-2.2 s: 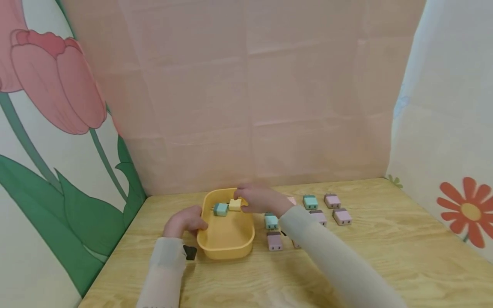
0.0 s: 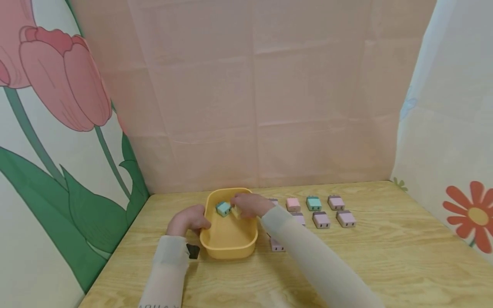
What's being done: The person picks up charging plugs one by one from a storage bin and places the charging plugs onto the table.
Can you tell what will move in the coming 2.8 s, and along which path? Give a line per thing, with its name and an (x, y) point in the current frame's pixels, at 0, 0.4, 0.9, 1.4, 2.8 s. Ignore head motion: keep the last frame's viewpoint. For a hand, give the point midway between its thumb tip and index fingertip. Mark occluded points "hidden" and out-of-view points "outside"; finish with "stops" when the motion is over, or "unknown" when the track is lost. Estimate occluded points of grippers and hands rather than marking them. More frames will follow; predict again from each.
yellow charging plug: (235, 210) (236, 211) (237, 211) (236, 210) (257, 199)
right hand: (248, 213) (249, 213) (250, 212) (249, 212) (269, 202)

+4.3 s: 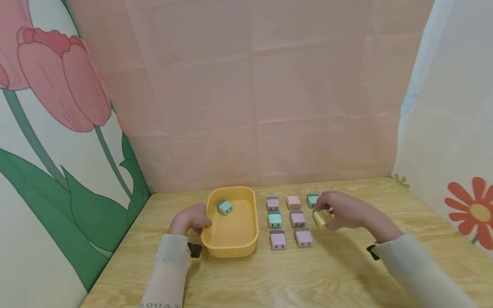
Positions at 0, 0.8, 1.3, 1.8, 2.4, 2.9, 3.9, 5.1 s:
yellow charging plug: (322, 218) (329, 224) (330, 230) (328, 234) stops
right hand: (333, 219) (344, 226) (345, 232) (343, 235) (342, 235) (343, 236) (341, 235) (315, 209)

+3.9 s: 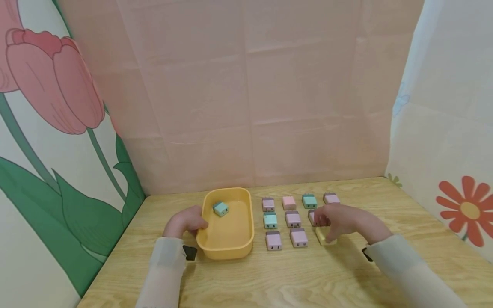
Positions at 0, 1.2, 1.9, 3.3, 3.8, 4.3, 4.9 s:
teal charging plug: (221, 209) (221, 209) (221, 209) (221, 209) hidden hidden (225, 223)
right hand: (336, 234) (310, 209) (275, 201) unknown

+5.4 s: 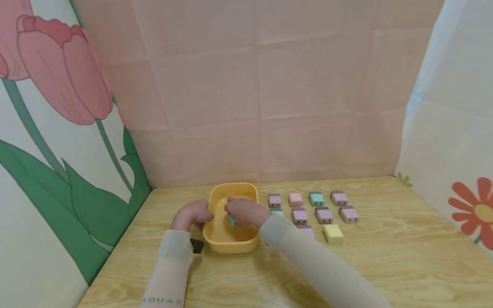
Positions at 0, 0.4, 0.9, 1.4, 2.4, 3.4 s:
teal charging plug: (233, 219) (233, 220) (235, 212) (251, 204) (320, 205) (358, 224)
right hand: (245, 218) (246, 219) (247, 212) (263, 205) (328, 209) (374, 223)

